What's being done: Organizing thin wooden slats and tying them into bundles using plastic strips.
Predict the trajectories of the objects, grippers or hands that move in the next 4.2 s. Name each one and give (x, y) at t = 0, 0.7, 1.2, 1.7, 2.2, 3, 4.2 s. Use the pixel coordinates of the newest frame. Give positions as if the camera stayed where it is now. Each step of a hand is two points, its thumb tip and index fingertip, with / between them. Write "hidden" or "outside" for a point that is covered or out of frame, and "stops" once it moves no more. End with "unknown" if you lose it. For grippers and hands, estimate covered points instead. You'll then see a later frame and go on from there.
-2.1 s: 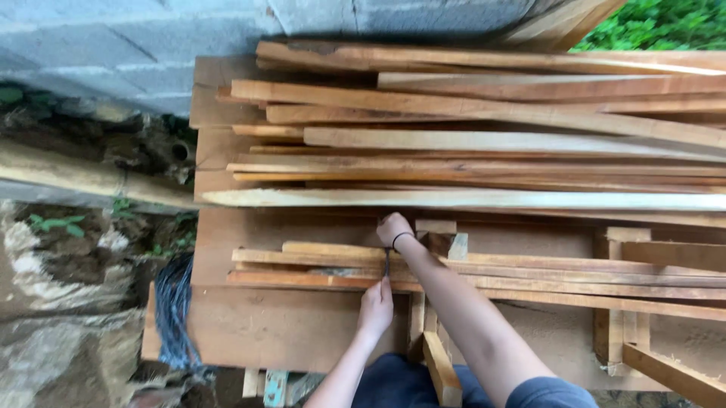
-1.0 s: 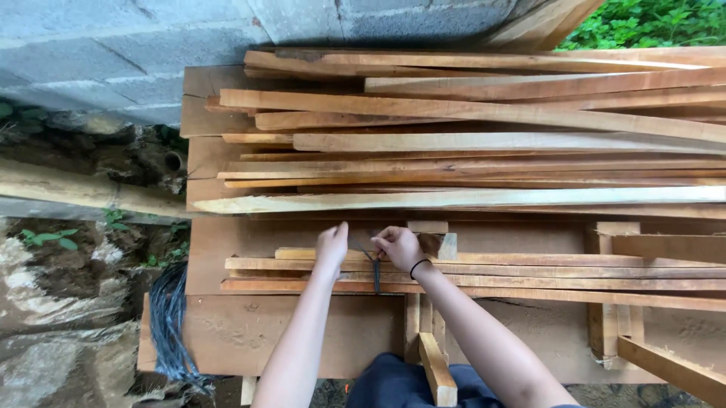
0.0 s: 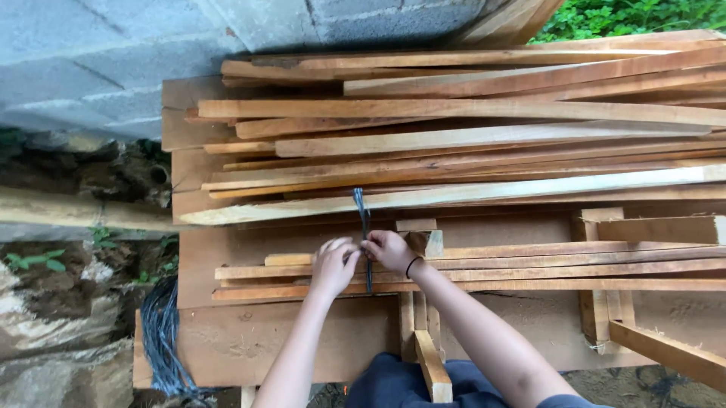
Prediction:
dark plastic tying strip: (368, 252) (369, 255) (368, 259) (370, 259) (368, 260) (357, 263) (357, 263)
left hand: (358, 253)/(359, 250) (364, 254)/(364, 254) (368, 254)/(365, 255) (362, 248)/(361, 250) (359, 220)/(352, 232) (353, 269)/(340, 256) (223, 363)/(210, 355)
right hand: (366, 244)/(366, 249) (373, 247)/(367, 246) (376, 258)/(376, 260) (373, 256)/(368, 256) (373, 264)/(371, 264) (386, 266)/(379, 253) (216, 346)/(217, 335)

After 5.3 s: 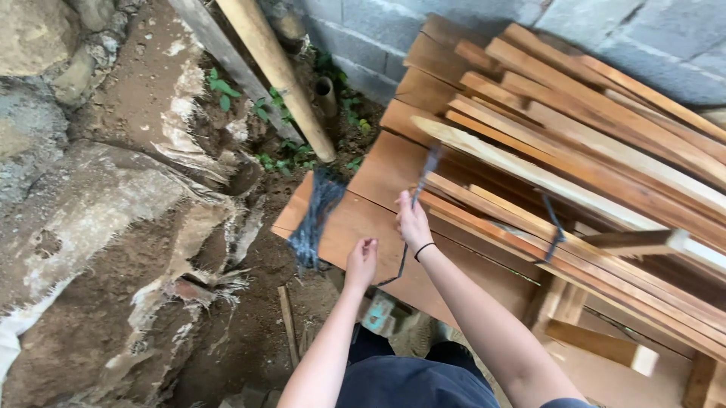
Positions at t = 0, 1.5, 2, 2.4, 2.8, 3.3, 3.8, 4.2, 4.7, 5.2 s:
dark plastic tying strip: (408, 227) (596, 373) (619, 398) (588, 373) (647, 298) (680, 328) (684, 343) (688, 320) (695, 316) (685, 313)
left hand: (375, 243)/(376, 242) (721, 344)/(715, 337) (654, 302)/(630, 296) (659, 323)/(621, 312) (687, 293)/(687, 299) (688, 318)/(686, 316) (695, 325)/(685, 327) (679, 303)/(668, 303) (703, 320)/(696, 319) (680, 312)/(659, 316)
right hand: (407, 193)/(397, 205) (599, 372)/(590, 368) (622, 360)/(609, 363) (558, 342)/(553, 339) (599, 359)/(590, 369) (680, 350)/(666, 356) (683, 329)/(671, 337) (689, 329)/(691, 318) (685, 324)/(680, 319) (710, 329)/(698, 327)

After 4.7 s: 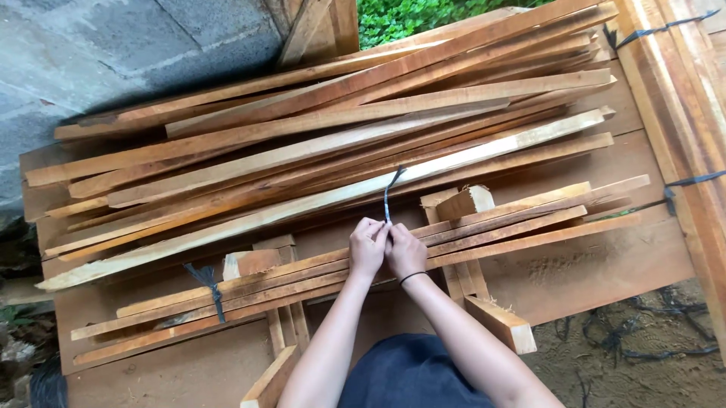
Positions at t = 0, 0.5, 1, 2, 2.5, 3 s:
dark plastic tying strip: (388, 223) (384, 225) (383, 227) (384, 222) (384, 242) (386, 243)
left hand: (389, 226)/(389, 226) (386, 223)/(385, 234) (385, 230)/(387, 228) (385, 223)/(386, 230) (384, 219)/(389, 226) (379, 211)/(385, 216)
right hand: (386, 236)/(386, 231) (393, 232)/(390, 234) (394, 238)/(388, 223) (389, 232)/(386, 229) (385, 256)/(388, 262) (388, 258)/(390, 262)

